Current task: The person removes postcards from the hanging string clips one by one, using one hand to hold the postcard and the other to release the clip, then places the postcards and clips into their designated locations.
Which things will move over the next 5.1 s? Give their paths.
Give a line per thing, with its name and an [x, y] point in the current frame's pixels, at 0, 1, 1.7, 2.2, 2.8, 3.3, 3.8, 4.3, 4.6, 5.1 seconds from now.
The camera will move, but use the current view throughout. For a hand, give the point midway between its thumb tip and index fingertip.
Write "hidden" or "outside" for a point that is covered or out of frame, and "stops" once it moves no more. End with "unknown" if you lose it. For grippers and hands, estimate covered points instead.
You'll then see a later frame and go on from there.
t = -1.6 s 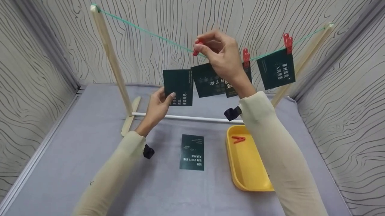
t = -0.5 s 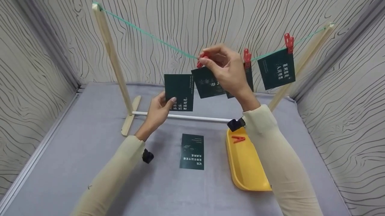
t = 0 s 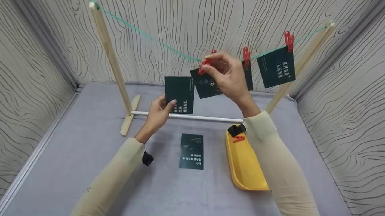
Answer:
dark green postcard with three lines of white text: [180, 95] [182, 103] [183, 110] [187, 118] [189, 128] [192, 141] [193, 147] [193, 149] stops
red clothespin: [205, 67] [212, 82] [219, 97] [223, 114] [228, 124] [226, 128] [231, 132] [236, 136] [238, 141] [238, 145]
left hand: [181, 103] [183, 110] [184, 118] [188, 125] [190, 135] [193, 146] [193, 149] stops
right hand: [208, 69] [216, 85] [223, 101] [226, 119] [228, 130] [227, 135] [230, 138] [234, 142] [237, 146] [238, 151]

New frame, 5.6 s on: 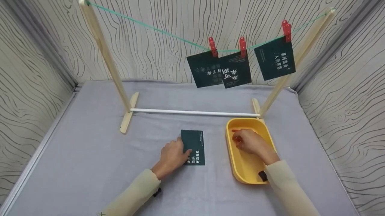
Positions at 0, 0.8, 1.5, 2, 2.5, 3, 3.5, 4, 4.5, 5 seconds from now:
left hand: [191, 150] [190, 149] [189, 144] [190, 138] [192, 130] [192, 123] [193, 115] [192, 111] [192, 103] [195, 99]
right hand: [239, 147] [241, 144] [242, 138] [242, 125] [241, 117] [241, 109] [240, 95] [234, 89] [228, 76] [228, 64]

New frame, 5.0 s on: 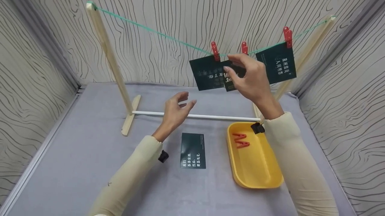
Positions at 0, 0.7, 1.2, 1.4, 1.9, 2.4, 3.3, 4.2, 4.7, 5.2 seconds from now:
left hand: [197, 102] [201, 97] [202, 92] [203, 91] [201, 84] [203, 84] [207, 84] [207, 83] stops
right hand: [230, 69] [224, 57] [223, 53] [221, 54] [219, 53] [216, 50] [216, 53] stops

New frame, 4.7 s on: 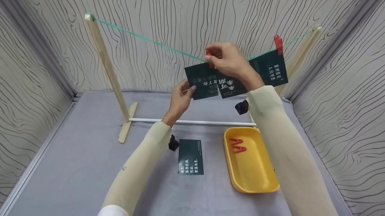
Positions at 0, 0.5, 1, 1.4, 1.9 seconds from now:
red clothespin: [210, 59] [208, 60] [209, 56] [210, 53] [214, 49]
right hand: [209, 60] [208, 59] [209, 55] [212, 51] [216, 48]

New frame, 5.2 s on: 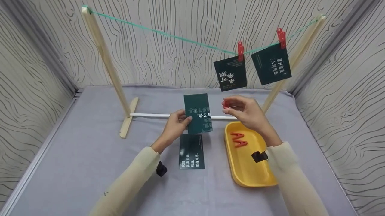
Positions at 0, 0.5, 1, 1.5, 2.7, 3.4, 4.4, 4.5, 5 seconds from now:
dark green postcard with faded text and one white line: [198, 113] [196, 119] [196, 126] [193, 134] [191, 148] [193, 152] stops
red clothespin: [226, 106] [225, 110] [225, 117] [231, 125] [236, 139] [237, 145] [237, 149] stops
left hand: [197, 120] [196, 125] [194, 130] [192, 138] [191, 152] [189, 154] [186, 158] stops
right hand: [228, 111] [227, 115] [227, 124] [232, 132] [238, 146] [239, 155] [244, 158] stops

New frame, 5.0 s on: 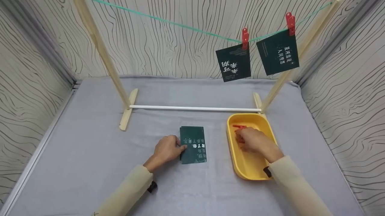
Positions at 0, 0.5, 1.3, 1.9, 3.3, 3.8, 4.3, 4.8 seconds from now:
left hand: [187, 152] [186, 154] [187, 152] [188, 151] [191, 132] [192, 127] [197, 124] [200, 120]
right hand: [244, 150] [243, 149] [243, 148] [243, 142] [248, 122] [250, 116] [253, 108] [255, 99]

